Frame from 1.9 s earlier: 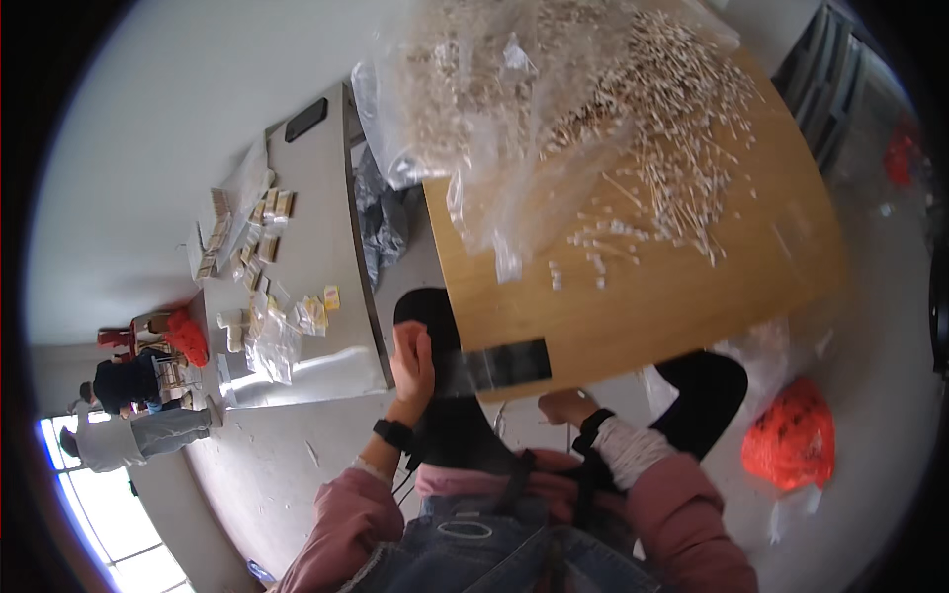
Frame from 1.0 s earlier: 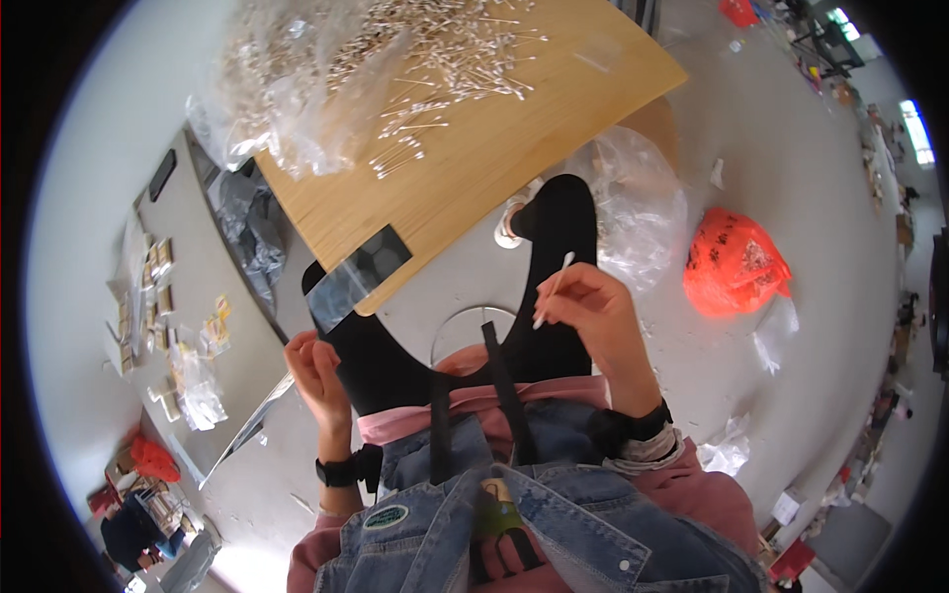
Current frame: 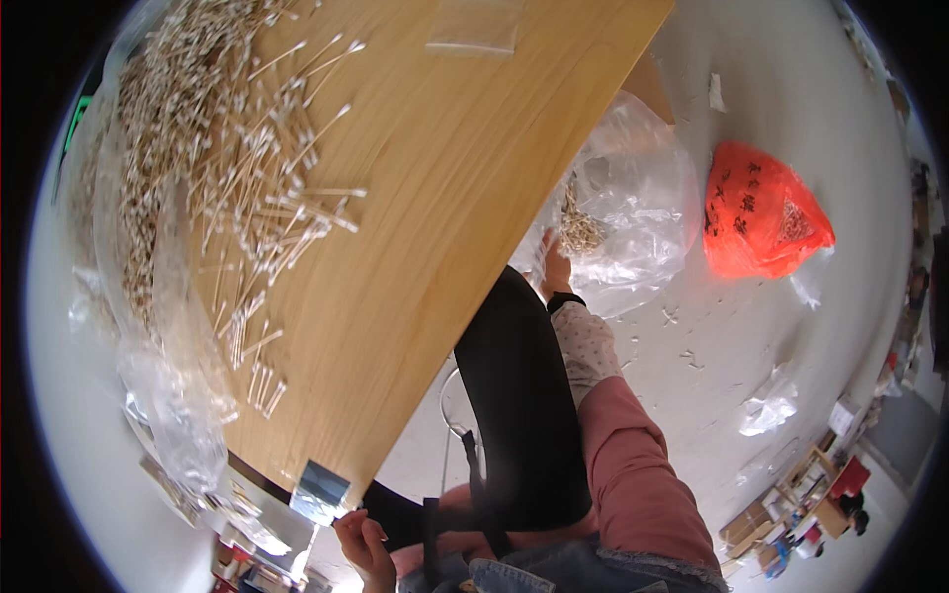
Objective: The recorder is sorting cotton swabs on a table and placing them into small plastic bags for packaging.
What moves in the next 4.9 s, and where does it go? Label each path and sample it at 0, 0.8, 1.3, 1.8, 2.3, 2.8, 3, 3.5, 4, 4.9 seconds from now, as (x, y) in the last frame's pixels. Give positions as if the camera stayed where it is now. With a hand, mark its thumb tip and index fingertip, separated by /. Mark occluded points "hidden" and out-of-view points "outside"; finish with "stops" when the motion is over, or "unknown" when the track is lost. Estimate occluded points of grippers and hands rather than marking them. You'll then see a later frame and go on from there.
large clear plastic bag: (620, 208) (579, 200) (549, 214) (594, 209) (579, 231) (582, 277) stops
small clear zip bag: (314, 500) (314, 500) (314, 500) (314, 500) (314, 500) (314, 500) (314, 500) (326, 492) (320, 493) (293, 522)
row of cotton swabs: (265, 390) (265, 390) (265, 390) (265, 390) (265, 390) (265, 390) (265, 390) (276, 381) (291, 416) (298, 430)
left hand: (362, 521)/(358, 513) (358, 496)/(353, 485) (348, 503)/(342, 493) (342, 510)/(340, 502) (345, 509)/(343, 502) (330, 516)/(319, 509) (318, 514)/(303, 509) (327, 490)/(303, 474) (327, 482)/(301, 465) (342, 461)/(279, 442)
right hand: (518, 266)/(538, 233) (504, 215)/(500, 202) (657, 198)/(664, 200) (521, 277)/(533, 254) (560, 273)/(558, 265) (619, 254)/(634, 271) (422, 357)/(384, 339) (303, 359)/(276, 350) (313, 391)/(298, 390) (324, 413)/(300, 404)

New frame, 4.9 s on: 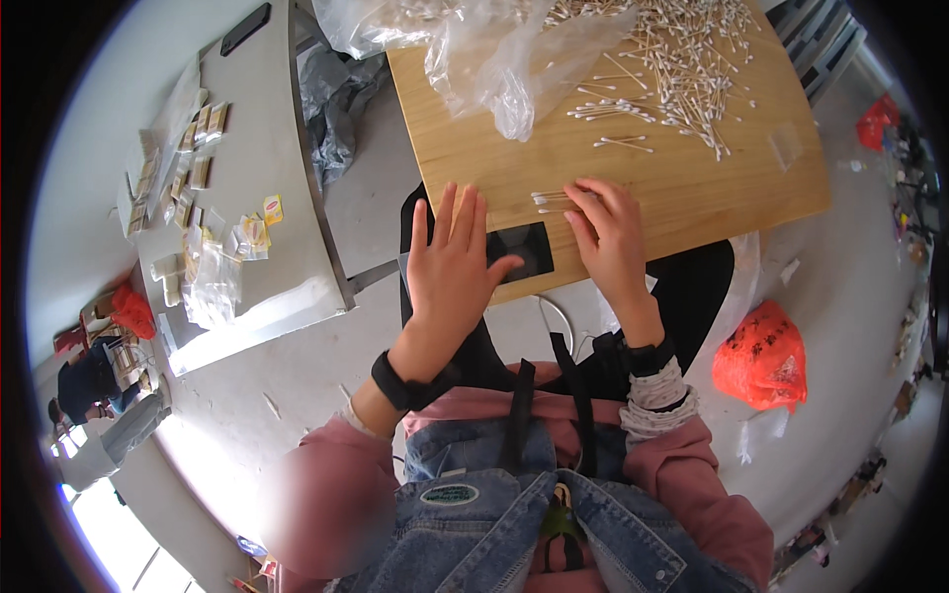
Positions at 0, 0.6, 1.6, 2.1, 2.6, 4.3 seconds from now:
left hand: (513, 262)/(478, 197) (521, 256)/(495, 191) (532, 234)/(527, 212) (522, 222)/(520, 212) (529, 226)/(529, 219) (481, 173)/(463, 143)
right hand: (570, 213)/(570, 189) (568, 216)/(565, 202) (563, 206)/(546, 171) (587, 201)/(581, 190) (589, 167)/(587, 160) (581, 206)/(604, 150)

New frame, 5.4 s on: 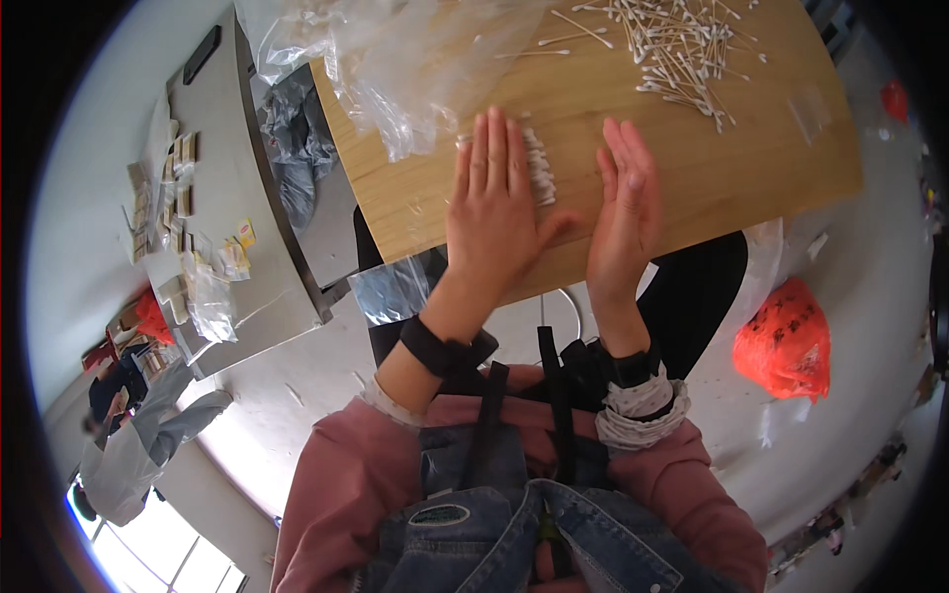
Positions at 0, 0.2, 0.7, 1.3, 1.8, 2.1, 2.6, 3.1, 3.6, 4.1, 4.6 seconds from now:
row of cotton swabs: (512, 166) (525, 181) (514, 178) (514, 179) (519, 181) (526, 175) (523, 197) stops
cotton swab: hidden hidden (481, 110) (481, 110) (506, 131) (522, 128) (745, 247) (658, 302) (604, 307) (744, 293) hidden
cotton swab: hidden hidden hidden hidden hidden hidden (502, 147) (493, 112) (586, 314) hidden hidden
left hand: (575, 211)/(512, 121) (589, 231)/(516, 146) (467, 195)/(425, 140) (404, 141)/(413, 111) (423, 171)/(416, 145) (566, 209)/(500, 134) (475, 161)/(468, 153) (480, 148)/(472, 140) (566, 320)/(574, 304) (496, 170)/(499, 130) (442, 220)/(439, 171)
right hand: (641, 170)/(627, 122) (650, 173)/(634, 130) (634, 168)/(620, 116) (529, 104)/(523, 79) (544, 128)/(533, 118) (547, 120)/(538, 112) (738, 256)/(740, 250) (637, 307)/(639, 300) (599, 314)/(595, 310) (763, 313)/(784, 303) (610, 224)/(612, 165)

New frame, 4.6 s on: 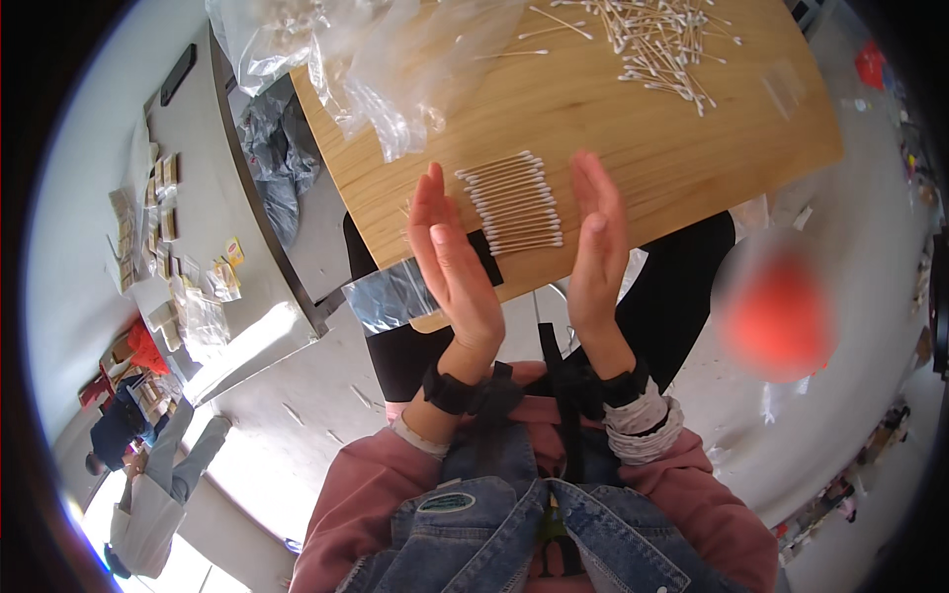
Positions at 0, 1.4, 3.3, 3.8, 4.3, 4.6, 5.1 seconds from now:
left hand: (431, 223)/(423, 174) (571, 253)/(498, 162) unknown
right hand: (601, 212)/(596, 154) (600, 212)/(580, 213) (589, 197)/(558, 193) (582, 200)/(551, 188) (576, 186)/(548, 177) (578, 184)/(549, 170) (575, 182)/(547, 165)

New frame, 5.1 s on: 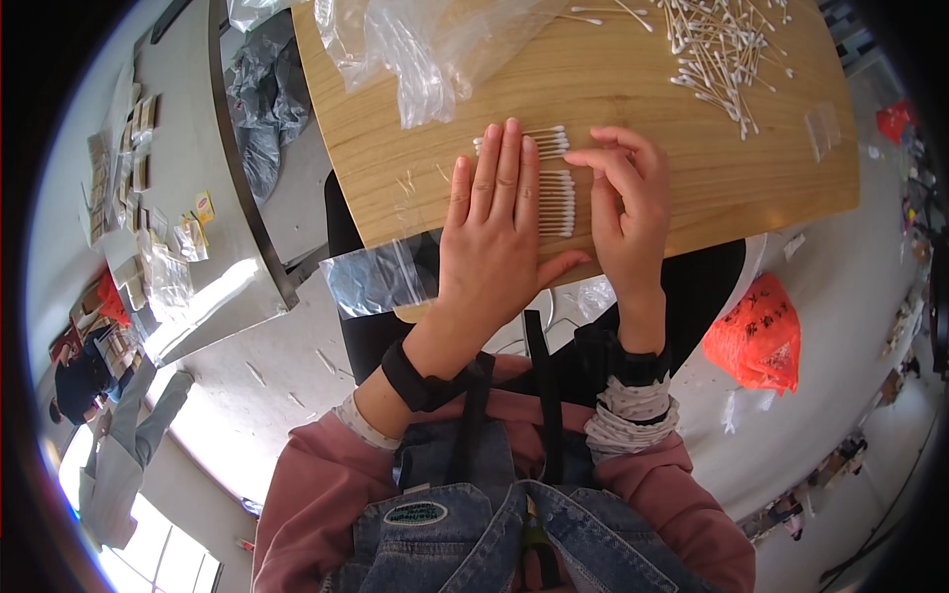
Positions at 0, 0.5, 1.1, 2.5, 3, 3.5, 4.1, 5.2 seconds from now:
small bunch of cotton swabs: (537, 142) (537, 134) (600, 107) stops
right hand: (600, 179)/(576, 156) (563, 137)/(556, 122) (609, 234)/(589, 224) (603, 224)/(581, 212) (602, 214)/(580, 200) (601, 210)/(577, 191) (601, 195)/(587, 175) (581, 188)/(584, 166)

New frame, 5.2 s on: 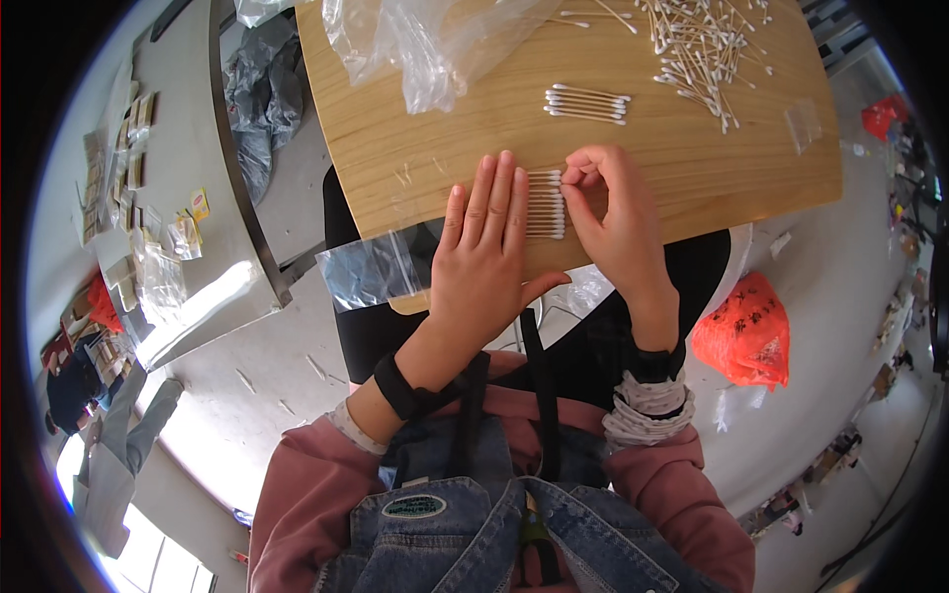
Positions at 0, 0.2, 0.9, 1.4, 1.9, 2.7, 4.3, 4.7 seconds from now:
small clear zip bag: (365, 271) (365, 271) (365, 271) (365, 271) (365, 271) (365, 271) (395, 260) (405, 258)
row of cotton swabs: (535, 203) (534, 203) (540, 204) (523, 213) (523, 214) (517, 207) (463, 227) (446, 240)
left hand: (567, 280)/(517, 170) (567, 278)/(517, 170) (571, 278)/(524, 170) (509, 238)/(477, 159) (459, 200)/(463, 134) (348, 315)/(360, 304) (411, 281)/(380, 216) (419, 279)/(407, 220)
right hand: (570, 182)/(573, 161) (568, 181)/(567, 162) (604, 186)/(604, 172) (633, 265)/(626, 233) (610, 195)/(592, 141) (512, 141)/(531, 88) (474, 174)/(457, 115) (454, 183)/(438, 128)

